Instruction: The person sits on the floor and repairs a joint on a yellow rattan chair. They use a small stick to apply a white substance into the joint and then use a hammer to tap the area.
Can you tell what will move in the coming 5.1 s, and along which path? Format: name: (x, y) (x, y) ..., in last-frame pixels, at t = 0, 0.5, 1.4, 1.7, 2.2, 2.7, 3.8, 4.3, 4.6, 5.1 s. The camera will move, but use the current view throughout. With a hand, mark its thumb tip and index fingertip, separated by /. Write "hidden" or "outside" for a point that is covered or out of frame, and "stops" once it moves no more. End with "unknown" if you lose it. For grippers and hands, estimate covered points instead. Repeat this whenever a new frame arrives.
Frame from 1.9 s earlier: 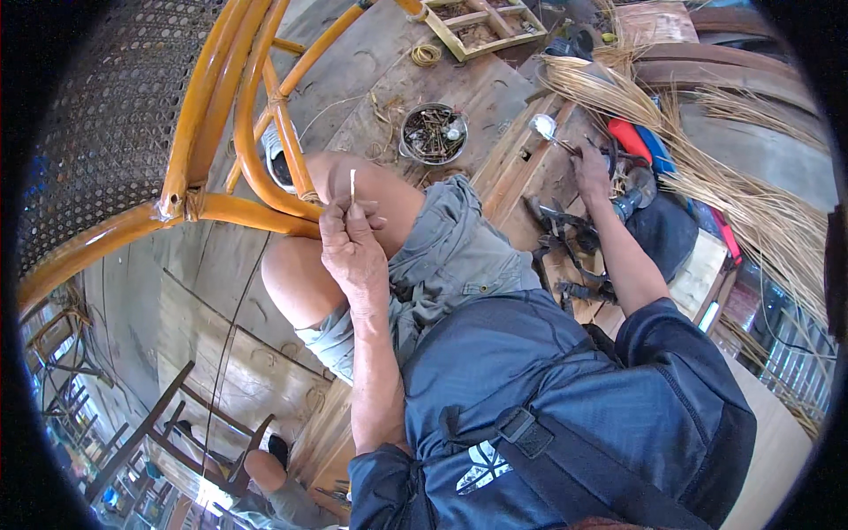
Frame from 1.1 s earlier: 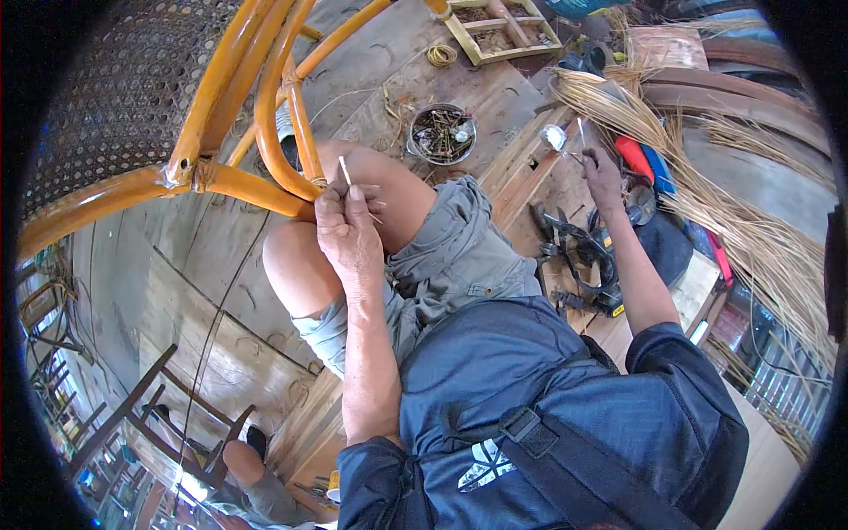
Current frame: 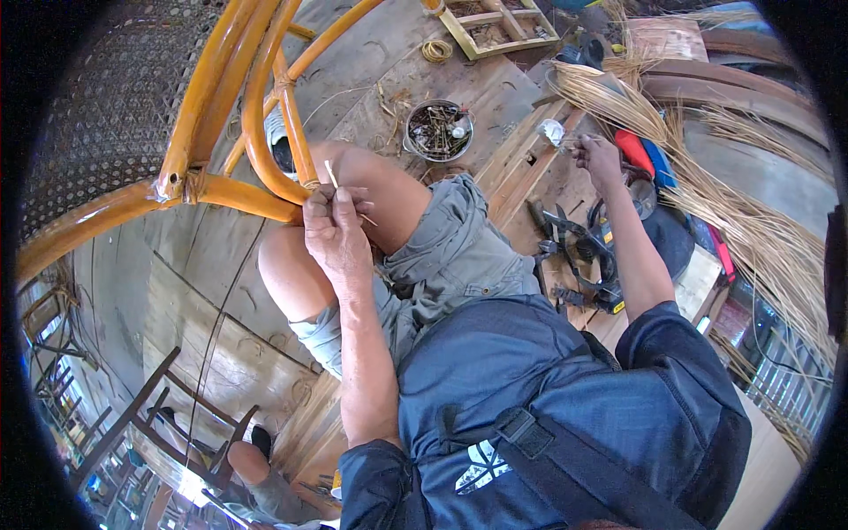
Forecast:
short wooden stick: (331, 175) (348, 168) (384, 147) (381, 148) (377, 152) (363, 157) stops
long wooden glue stick: (570, 142) (578, 144) (165, 106) (173, 95) (152, 145) (144, 171) (138, 164) (139, 163) (140, 172) (140, 190)
left hand: (339, 191)/(344, 186) (353, 186)/(347, 171) (381, 173)/(382, 172) (379, 175)/(382, 175) (374, 178)/(382, 180) (366, 179)/(373, 181) stops
right hand: (583, 135)/(576, 136) (603, 139)/(595, 137) (129, 70)/(155, 76) (142, 67)/(160, 64) (109, 110)/(130, 99) (104, 129)/(116, 119) (140, 163)/(126, 162) (138, 165)/(133, 161) (133, 164)/(135, 162) (113, 161)/(126, 163)

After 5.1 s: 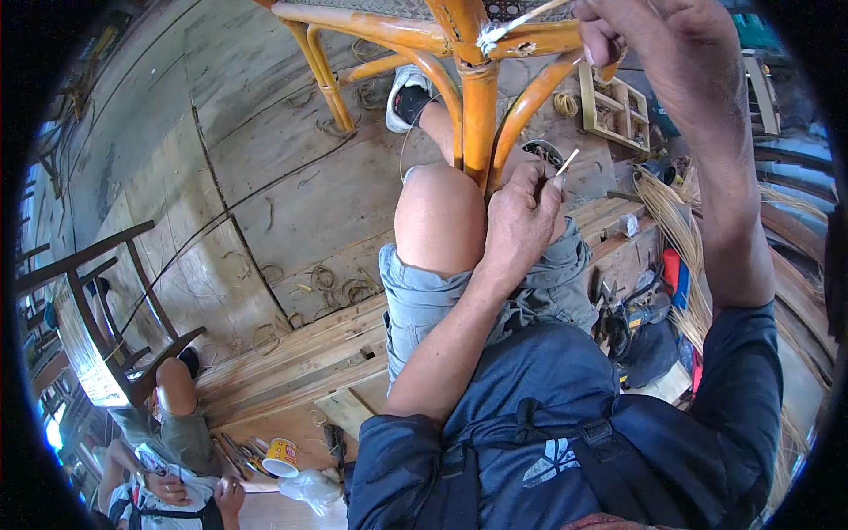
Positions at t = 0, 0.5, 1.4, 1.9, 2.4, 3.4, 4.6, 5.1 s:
short wooden stick: (566, 163) (560, 163) (563, 184) (447, 89) (432, 105) (364, 116) (436, 68) (454, 43)
long wooden glue stick: (533, 15) (499, 15) (596, 12) (598, 15) (539, 71) (628, 264) hidden hidden
left hand: (554, 181)/(552, 186) (547, 180)/(546, 186) (542, 193)/(539, 190) (434, 129)/(426, 113) (421, 141)/(408, 131) (350, 153)/(331, 141) (429, 89)/(416, 83) (448, 67)/(428, 61)
right hand: outside outside (589, 10)/outside (592, 18)/(591, 2) (567, 128)/(568, 98) (628, 271)/(619, 278) (597, 19)/(565, 29) (594, 21)/(562, 31)

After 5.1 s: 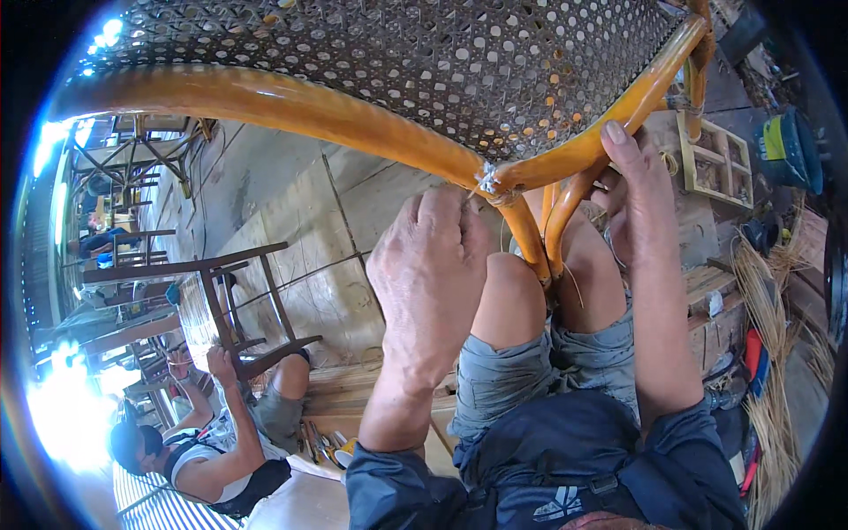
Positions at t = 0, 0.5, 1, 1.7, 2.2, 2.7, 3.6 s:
short wooden stick: (476, 188) (474, 182) (478, 169) (481, 172) (477, 175) (473, 179) hidden
left hand: (470, 212)/(455, 209) (460, 207)/(453, 192) (460, 195)/(459, 183) (458, 201)/(459, 181) (462, 206)/(464, 177) (453, 199)/(447, 194) (467, 179)/(464, 171)
right hand: (608, 128)/(606, 122) (615, 131)/(613, 119) (618, 131)/(613, 106) (609, 133)/(612, 113) (610, 129)/(611, 107) (605, 134)/(610, 114) (614, 130)/(610, 116)

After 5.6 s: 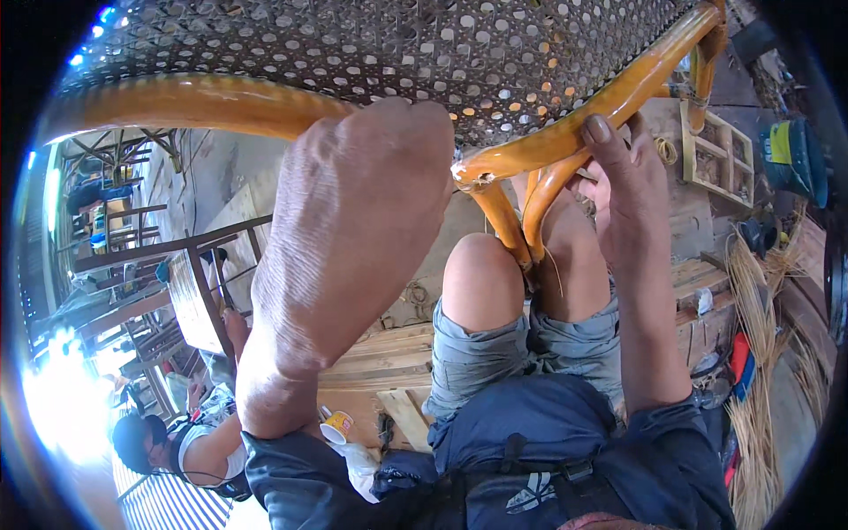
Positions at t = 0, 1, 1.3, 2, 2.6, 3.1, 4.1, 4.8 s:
left hand: (435, 161)/(413, 155) (434, 179)/(418, 169) (429, 181)/(417, 167) (423, 179)/(411, 167) (435, 181)/(420, 171) (423, 183)/(414, 172) (429, 184)/(421, 173) (437, 181)/(424, 172)

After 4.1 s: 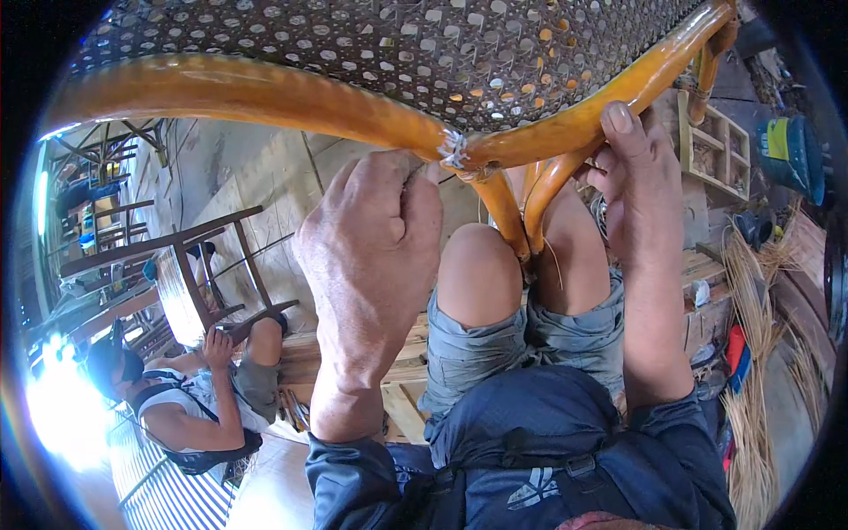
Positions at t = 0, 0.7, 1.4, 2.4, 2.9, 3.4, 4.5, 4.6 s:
short wooden stick: (445, 160) (450, 156) hidden (467, 172) (454, 165) (463, 169) (485, 164) (484, 167)
left hand: (426, 173)/(417, 161) (436, 170)/(420, 160) (438, 177)/(423, 171) (446, 182)/(430, 181) (442, 183)/(425, 184) (465, 187)/(442, 188) (482, 189)/(462, 182) (482, 191)/(461, 184)
right hand: (611, 107)/(609, 96) (620, 104)/(610, 96) (642, 102)/(619, 90) (643, 101)/(620, 85) (658, 101)/(622, 86) (654, 99)/(628, 82) (660, 96)/(638, 73) (657, 98)/(638, 71)

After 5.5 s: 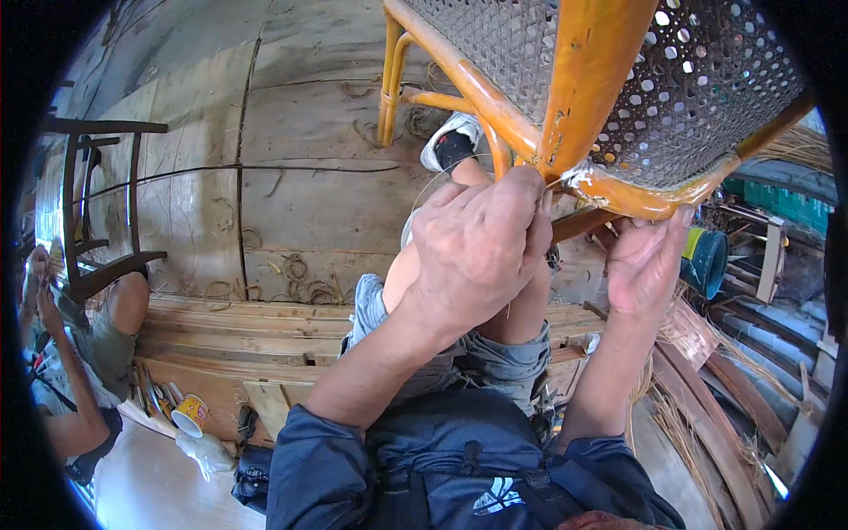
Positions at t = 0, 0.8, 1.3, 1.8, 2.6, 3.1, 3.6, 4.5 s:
short wooden stick: (556, 182) (572, 183) (549, 181) (525, 180) (501, 173) (479, 167) (506, 288) (508, 275)
left hand: (528, 204)/(534, 191) (539, 203)/(542, 186) (546, 207)/(547, 184) (498, 196)/(488, 191) (483, 184)/(495, 197) (460, 182)/(470, 187) (494, 311)/(495, 288) (500, 286)/(500, 278)
right hand: (689, 210)/(651, 174) (694, 211)/(654, 172) (697, 210)/(651, 173) (700, 216)/(655, 178) (686, 224)/(658, 175) (650, 250)/(643, 215) (587, 368)/(591, 363) (583, 372)/(585, 370)

